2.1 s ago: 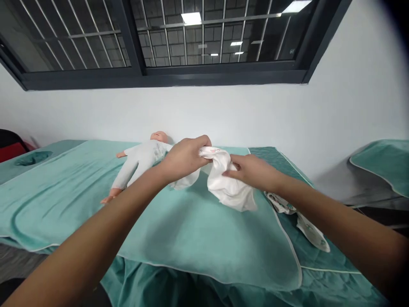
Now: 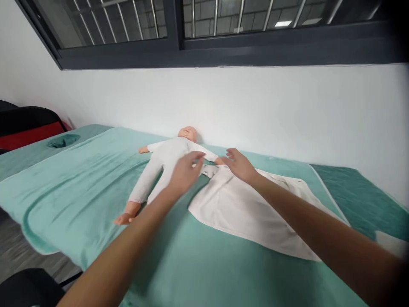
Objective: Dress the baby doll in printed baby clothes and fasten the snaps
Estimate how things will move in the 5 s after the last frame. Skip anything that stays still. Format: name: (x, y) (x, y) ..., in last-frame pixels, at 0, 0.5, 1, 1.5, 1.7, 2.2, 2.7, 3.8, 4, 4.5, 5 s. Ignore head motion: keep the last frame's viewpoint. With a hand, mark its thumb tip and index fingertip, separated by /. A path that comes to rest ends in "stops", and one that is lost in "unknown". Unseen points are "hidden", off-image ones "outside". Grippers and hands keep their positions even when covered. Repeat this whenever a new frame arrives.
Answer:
white printed baby shirt: (249, 209) (249, 209) (249, 209) (249, 209) (227, 211) (231, 205) (231, 206) (223, 186) (222, 174) (236, 175) (239, 200)
baby doll: (169, 157) (165, 156) (267, 183) (274, 196) (265, 202) (282, 207) (279, 208) (255, 192) (260, 196) (263, 194) (268, 201)
left hand: (202, 159)/(205, 156) (156, 153)/(164, 160) (260, 184)/(249, 172) (240, 185)/(240, 186) (233, 183)/(233, 178) (213, 169)/(214, 169) (221, 168)/(220, 169) (255, 152)/(253, 157) (277, 163)/(274, 170) (260, 199)/(258, 196) (293, 168)/(291, 163)

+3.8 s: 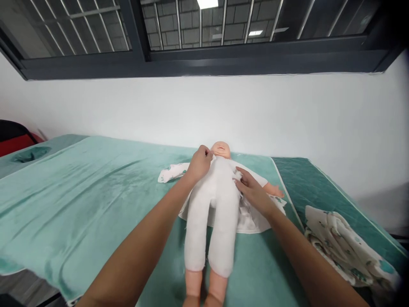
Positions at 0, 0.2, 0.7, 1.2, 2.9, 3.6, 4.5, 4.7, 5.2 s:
white printed baby shirt: (192, 186) (188, 175) (203, 175) (206, 197) (255, 194) (243, 193) (208, 189) stops
baby doll: (216, 188) (221, 191) (221, 189) (220, 194) (207, 180) (214, 192) (215, 208) stops
left hand: (213, 153)/(211, 158) (225, 161)/(224, 167) (214, 193)/(214, 191) (240, 164)/(240, 159) (237, 171)/(240, 167) (246, 169)/(250, 168) (162, 179)/(165, 170) (148, 178)/(155, 173) (185, 224)/(186, 205)
right hand: (236, 180)/(237, 168) (237, 182)/(236, 170) (238, 183)/(237, 171) (237, 184)/(237, 170) (294, 159)/(291, 162) (256, 175)/(252, 159) (208, 168)/(209, 161) (205, 183)/(207, 165) (239, 230)/(238, 209)

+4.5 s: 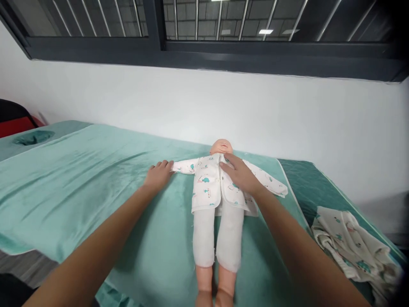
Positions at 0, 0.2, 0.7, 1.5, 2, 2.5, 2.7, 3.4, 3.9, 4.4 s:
white printed baby shirt: (217, 183) (217, 184) (222, 184) (231, 187) (233, 173) (231, 162) stops
baby doll: (219, 203) (219, 203) (219, 203) (219, 203) (232, 191) (252, 206) stops
white printed baby pants: (351, 247) (351, 247) (351, 247) (351, 247) (351, 247) (355, 247) (367, 267) hidden hidden hidden
left hand: (171, 170)/(173, 162) (157, 169)/(163, 165) (195, 215)/(196, 197) (204, 188)/(204, 187) (220, 165)/(219, 166) (218, 204)/(219, 195) (273, 246)/(277, 233) unknown
right hand: (222, 162)/(221, 156) (218, 176)/(219, 160) (249, 223)/(249, 204) (268, 191)/(267, 191) (260, 168)/(258, 169) (357, 256)/(352, 249) (361, 246)/(362, 248) unknown

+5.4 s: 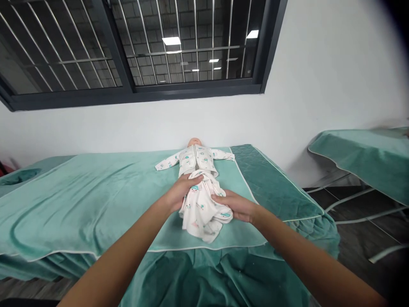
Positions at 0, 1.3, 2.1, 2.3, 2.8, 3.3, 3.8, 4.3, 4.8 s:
baby doll: (196, 159) (198, 166) (198, 175) stops
white printed baby pants: (203, 205) (205, 190) (201, 174) (200, 171) (196, 172) (196, 184) (198, 203) (195, 195) (192, 192)
left hand: (203, 177)/(208, 176) (203, 172)/(204, 171) (196, 155)/(196, 157) (197, 157)/(199, 162) (194, 157)/(198, 160) (191, 172)/(196, 174) (184, 204)/(189, 206) (182, 187)/(184, 192) (178, 179)/(181, 177)
right hand: (212, 195)/(204, 196) (217, 168)/(211, 168) (201, 165)/(198, 159) (201, 154)/(200, 156) (194, 158)/(190, 159) (193, 176)/(191, 175) (194, 190)/(199, 187) (192, 182)/(194, 184) (195, 181)/(197, 183)

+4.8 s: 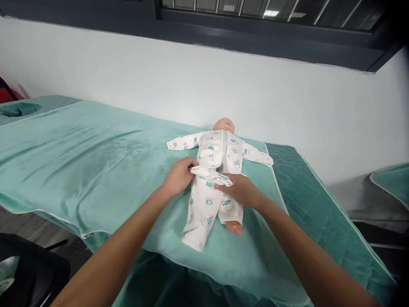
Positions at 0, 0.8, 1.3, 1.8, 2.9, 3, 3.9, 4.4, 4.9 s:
white printed baby shirt: (221, 151) (221, 151) (222, 146) (231, 145) (244, 141) stops
white printed baby pants: (210, 198) (215, 193) (215, 192) (215, 192) (215, 191) (215, 188) (212, 185) (216, 186) (216, 185)
left hand: (193, 173)/(198, 172) (196, 175)/(195, 174) (211, 156)/(209, 155) (177, 143)/(177, 145) (214, 162)/(206, 163) (212, 153)/(202, 154) (203, 139)/(200, 144) (203, 142)/(199, 147) (203, 150)/(202, 149)
right hand: (217, 184)/(219, 187) (216, 182)/(217, 179) (236, 163)/(235, 159) (237, 155)/(242, 153) (231, 168)/(236, 169) (234, 162)/(239, 164) (238, 155)/(237, 156) (241, 153)/(242, 152) (239, 155)/(240, 161)

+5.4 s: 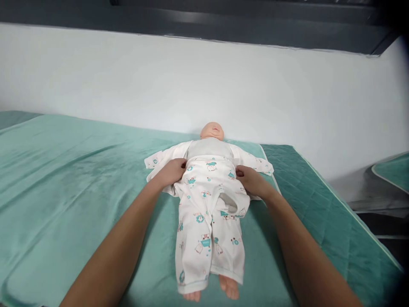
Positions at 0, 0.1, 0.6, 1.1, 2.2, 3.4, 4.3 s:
left hand: (187, 169)/(189, 171) (190, 173)/(194, 172) (194, 163)/(198, 159) (191, 166)/(192, 162) (202, 158)/(199, 158) (188, 159)/(193, 157) (188, 167)/(191, 167)
right hand: (233, 179)/(235, 178) (232, 180)/(234, 179) (237, 172)/(231, 166) (229, 175)/(232, 170) (228, 165)/(230, 164) (231, 170)/(231, 170) (234, 171)/(236, 170)

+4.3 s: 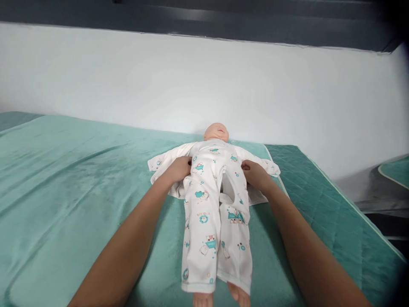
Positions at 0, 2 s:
baby doll: (216, 172) (224, 167)
white printed baby pants: (216, 211) (229, 208)
left hand: (193, 168)/(195, 169) (207, 163)/(210, 161)

